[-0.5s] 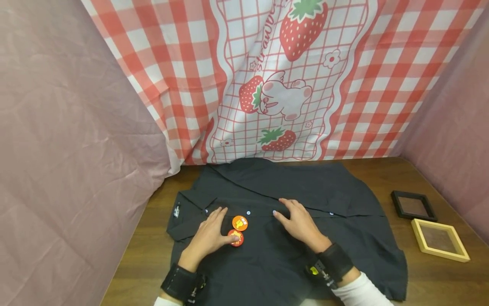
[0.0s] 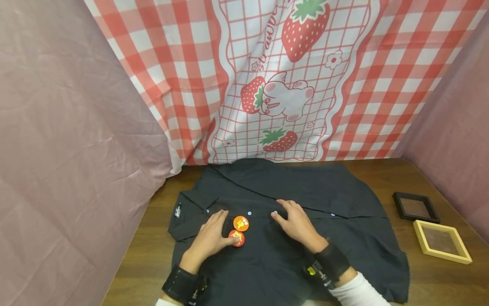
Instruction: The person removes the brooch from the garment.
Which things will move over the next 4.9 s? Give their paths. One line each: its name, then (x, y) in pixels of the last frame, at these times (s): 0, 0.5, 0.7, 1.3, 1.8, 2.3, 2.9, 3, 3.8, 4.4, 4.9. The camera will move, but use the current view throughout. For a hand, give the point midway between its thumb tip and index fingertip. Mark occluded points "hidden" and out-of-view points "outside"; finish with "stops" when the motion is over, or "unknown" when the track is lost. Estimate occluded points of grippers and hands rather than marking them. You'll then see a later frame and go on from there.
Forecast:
left hand: (238, 225) (239, 227) (239, 229) (239, 229) (237, 231) (236, 233) (237, 235) stops
right hand: (278, 205) (273, 207) (271, 210) (266, 212) (261, 213) (260, 214) (257, 217) (256, 217) (250, 219) (247, 221) (245, 221)

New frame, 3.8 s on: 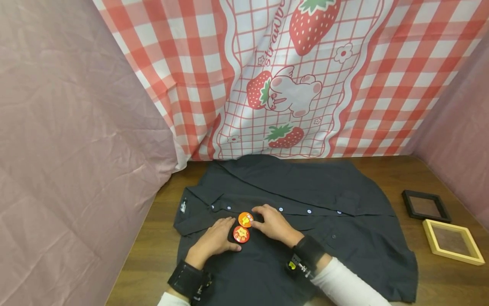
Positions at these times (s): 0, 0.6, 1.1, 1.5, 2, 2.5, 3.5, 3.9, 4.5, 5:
round orange badge: (246, 219) (245, 219) (245, 219) (245, 219) (244, 220) (244, 220) (251, 220) (254, 220) (255, 223) (257, 224)
right hand: (255, 216) (252, 218) (250, 218) (249, 220) (247, 221) (247, 221) (253, 222) (256, 222) (258, 224) (259, 225)

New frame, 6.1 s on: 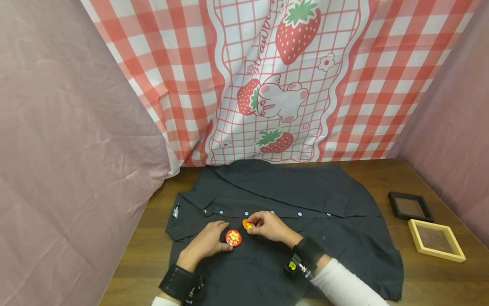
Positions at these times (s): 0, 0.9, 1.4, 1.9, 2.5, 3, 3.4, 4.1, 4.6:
left hand: (235, 235) (241, 224) (243, 220) (244, 219) (243, 214) stops
right hand: (252, 226) (250, 226) (247, 225) (247, 225) (247, 222) (249, 217) stops

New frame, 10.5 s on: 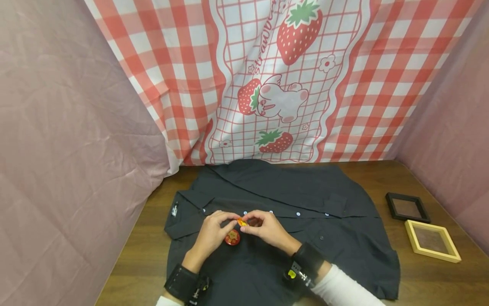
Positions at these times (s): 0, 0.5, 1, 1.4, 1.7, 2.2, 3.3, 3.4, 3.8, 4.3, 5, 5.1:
round orange badge: (242, 223) (243, 223) (244, 222) (244, 222) (245, 222) (246, 220) (249, 219) (250, 219) (251, 218) stops
left hand: (243, 219) (244, 218) (243, 218) (244, 218) (244, 218) (246, 217) (246, 218) (246, 219) (245, 221) (246, 223) (243, 228) (242, 229)

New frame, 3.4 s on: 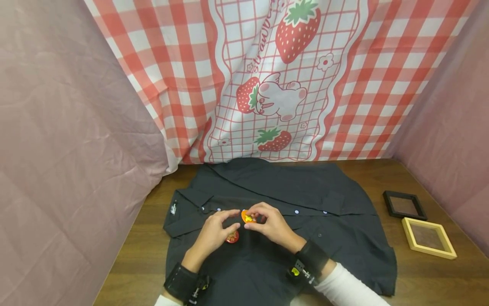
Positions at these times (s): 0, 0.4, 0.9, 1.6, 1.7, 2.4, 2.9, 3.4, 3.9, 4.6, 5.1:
round orange badge: (248, 217) (250, 216) (250, 216) (253, 217) (253, 217) (259, 218) (265, 217) (273, 213) (277, 212) (285, 212) (287, 208)
left hand: (244, 217) (244, 219) (245, 221) (242, 226) (241, 227) (240, 230) stops
right hand: (249, 220) (250, 220) (251, 218) (252, 218) (253, 219) (259, 220) (264, 219) (272, 216) (278, 215) (283, 212) (287, 210)

